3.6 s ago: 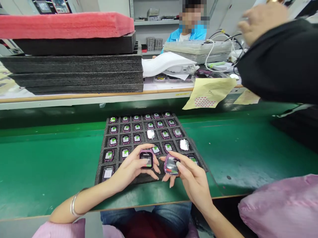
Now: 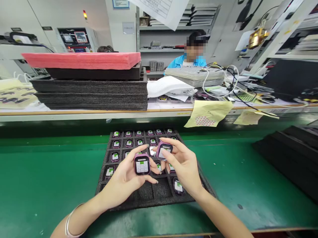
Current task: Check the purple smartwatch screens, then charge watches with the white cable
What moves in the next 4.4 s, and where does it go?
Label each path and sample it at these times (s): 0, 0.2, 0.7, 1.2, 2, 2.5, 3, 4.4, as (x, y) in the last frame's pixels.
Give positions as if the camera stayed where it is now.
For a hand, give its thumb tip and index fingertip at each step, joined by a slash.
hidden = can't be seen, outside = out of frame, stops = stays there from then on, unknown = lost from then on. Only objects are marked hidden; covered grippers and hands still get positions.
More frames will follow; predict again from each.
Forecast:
purple smartwatch: (142, 165) (143, 163) (139, 167) (139, 174) (141, 174) (138, 180) (140, 187) (141, 190)
purple smartwatch: (164, 151) (162, 150) (165, 154) (169, 167) (166, 175) (157, 181) (160, 185) hidden
purple smartwatch: (105, 192) (105, 192) (105, 192) (105, 192) (105, 192) (105, 192) (105, 192) (133, 173)
left hand: (151, 173)/(150, 146) (149, 165)/(150, 145) (148, 180)/(145, 147) (149, 186)/(149, 155) (151, 193)/(150, 157) (146, 194)/(142, 163) (131, 198)/(135, 181) (135, 186)/(142, 160)
right hand: (162, 150)/(160, 138) (162, 149)/(158, 138) (163, 162)/(162, 139) (171, 166)/(164, 152) (165, 188)/(162, 158) (158, 191)/(152, 172) (164, 192)/(152, 178) (149, 191)/(151, 166)

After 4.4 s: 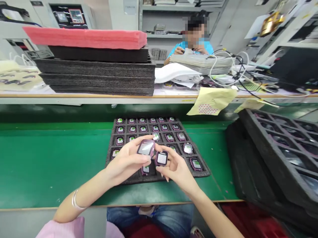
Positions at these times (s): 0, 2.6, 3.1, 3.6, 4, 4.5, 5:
purple smartwatch: (146, 149) hidden hidden hidden (152, 157) stops
purple smartwatch: (161, 159) hidden hidden (183, 159) (183, 161) (178, 165) (179, 168)

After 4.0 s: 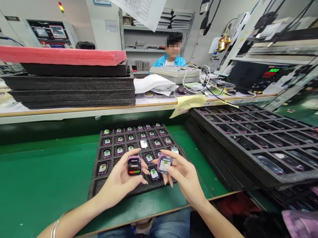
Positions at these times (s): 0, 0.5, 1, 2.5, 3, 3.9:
purple smartwatch: (134, 165) (135, 165) (135, 165) (135, 167) (132, 168) (101, 186)
purple smartwatch: (165, 164) (161, 168) (162, 172) (158, 173) (155, 170) (122, 181)
left hand: (143, 173)/(141, 150) (144, 170)/(142, 147) (140, 164)/(143, 147) (143, 176)/(142, 150) (142, 181)/(137, 149) (101, 187)/(95, 169)
right hand: (165, 165)/(161, 151) (162, 167)/(156, 155) (162, 173)/(157, 158) (157, 179)/(155, 158) (151, 180)/(150, 155) (163, 137)/(164, 131)

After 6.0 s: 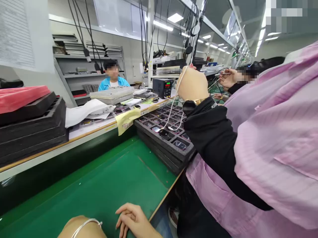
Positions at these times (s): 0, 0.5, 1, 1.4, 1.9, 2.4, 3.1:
white charging cable: (174, 102) (174, 102) (174, 102) (191, 111) (195, 116) (181, 127) (204, 157)

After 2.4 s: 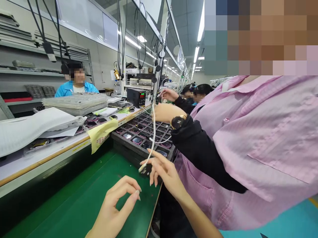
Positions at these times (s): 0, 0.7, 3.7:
white charging cable: (154, 132) (176, 157) (179, 137)
left hand: (136, 192)/(137, 203) (142, 191)/(143, 180) unknown
right hand: (153, 160)/(147, 150) (155, 174)/(150, 168) unknown

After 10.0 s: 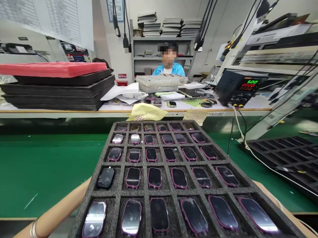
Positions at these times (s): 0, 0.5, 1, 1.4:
white charging cable: (248, 147) outside outside outside

